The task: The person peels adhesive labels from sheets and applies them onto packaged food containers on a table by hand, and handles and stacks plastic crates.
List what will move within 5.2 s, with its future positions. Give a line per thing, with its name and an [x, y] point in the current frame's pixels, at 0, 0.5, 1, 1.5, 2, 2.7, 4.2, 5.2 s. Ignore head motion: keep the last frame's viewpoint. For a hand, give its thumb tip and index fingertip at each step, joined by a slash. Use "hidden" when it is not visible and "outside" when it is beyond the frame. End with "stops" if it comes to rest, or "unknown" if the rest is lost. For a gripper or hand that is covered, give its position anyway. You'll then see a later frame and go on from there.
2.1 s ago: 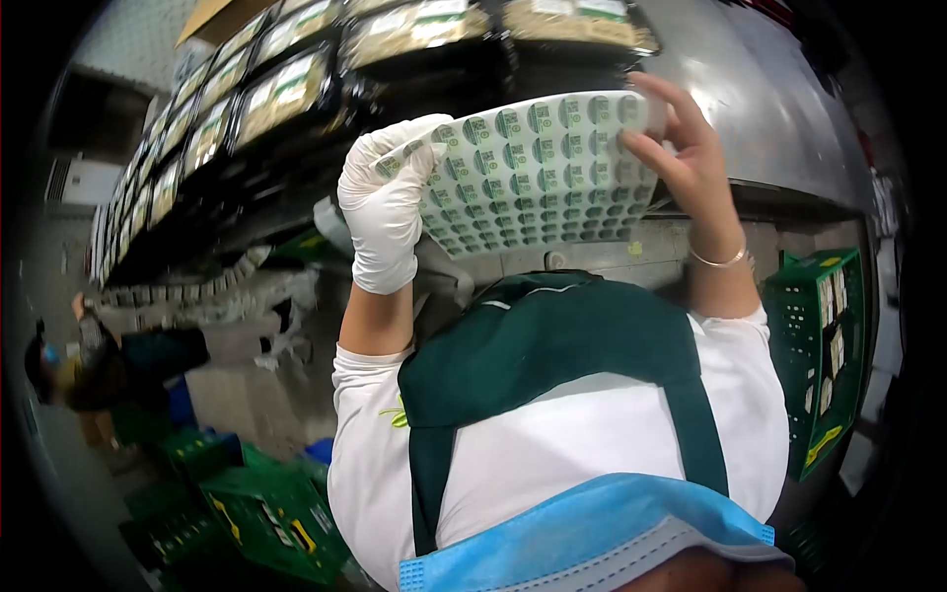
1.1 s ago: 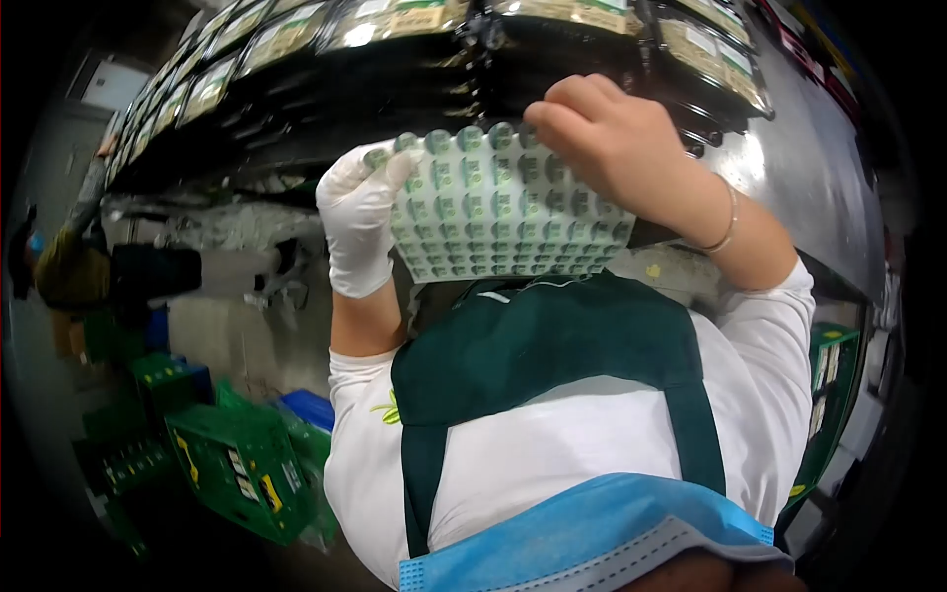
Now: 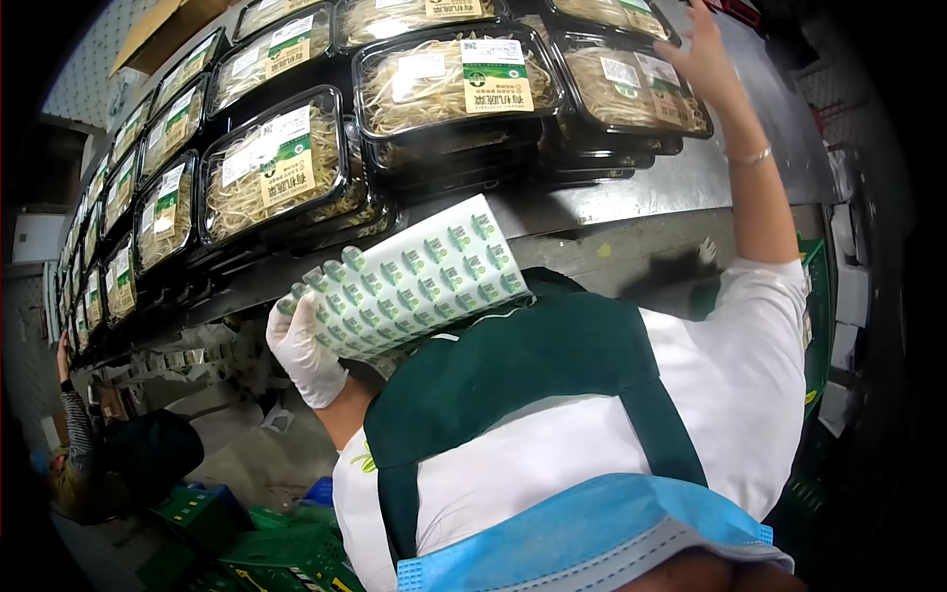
white sheet of green oval stickers: [414, 281] [405, 296] [398, 280] [387, 280] [139, 351] [184, 288] [174, 332] [132, 338]
left hand: [306, 296]/[304, 290] [304, 335]/[298, 337] [300, 343]/[297, 334] [282, 334]/[276, 314] [119, 334]/[121, 324] [130, 289]/[142, 287] [142, 329]/[152, 325] [127, 322]/[125, 312]
right hand: [659, 44]/outside outside outside outside [120, 324]/[97, 302] [191, 64]/[191, 40] [203, 119]/[224, 66] [107, 324]/[100, 305]

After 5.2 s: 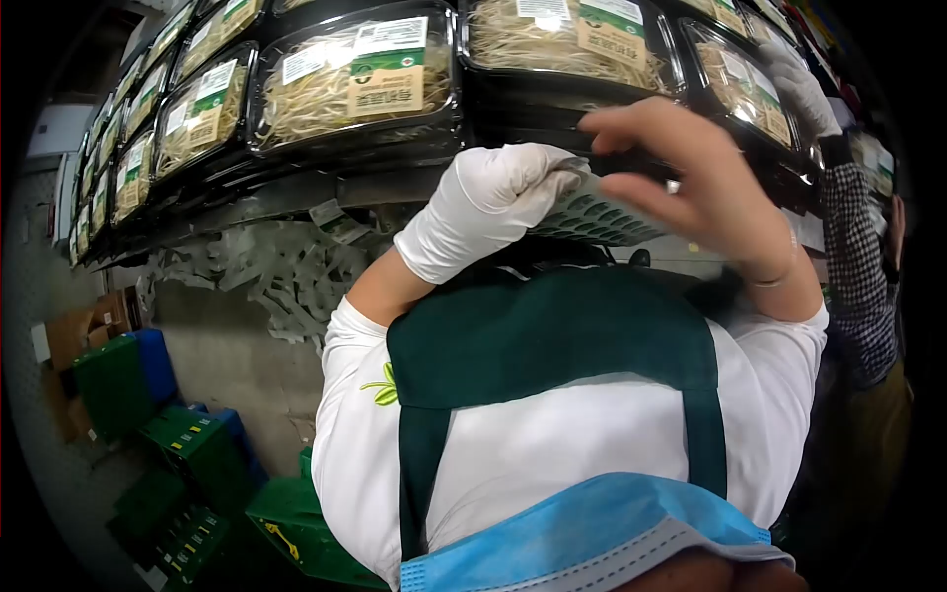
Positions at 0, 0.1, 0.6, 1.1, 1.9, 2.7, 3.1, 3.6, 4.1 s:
white sheet of green oval stickers: [584, 215] [565, 220] [468, 183] [389, 188] [331, 219] [332, 210] [366, 209] [397, 187] [378, 200]
left hand: [564, 180]/[570, 161] [550, 195]/[555, 166] [390, 217]/[383, 195] [298, 217]/[277, 187] [271, 246]/[242, 217] [244, 226]/[240, 219] [273, 192]/[267, 191] [299, 171]/[294, 174] [277, 203]/[277, 203]
right hand: [617, 173]/[608, 126] [567, 179]/[567, 153] outside outside [410, 143]/[398, 85] [382, 110]/[361, 77] [420, 143]/[396, 136] outside outside

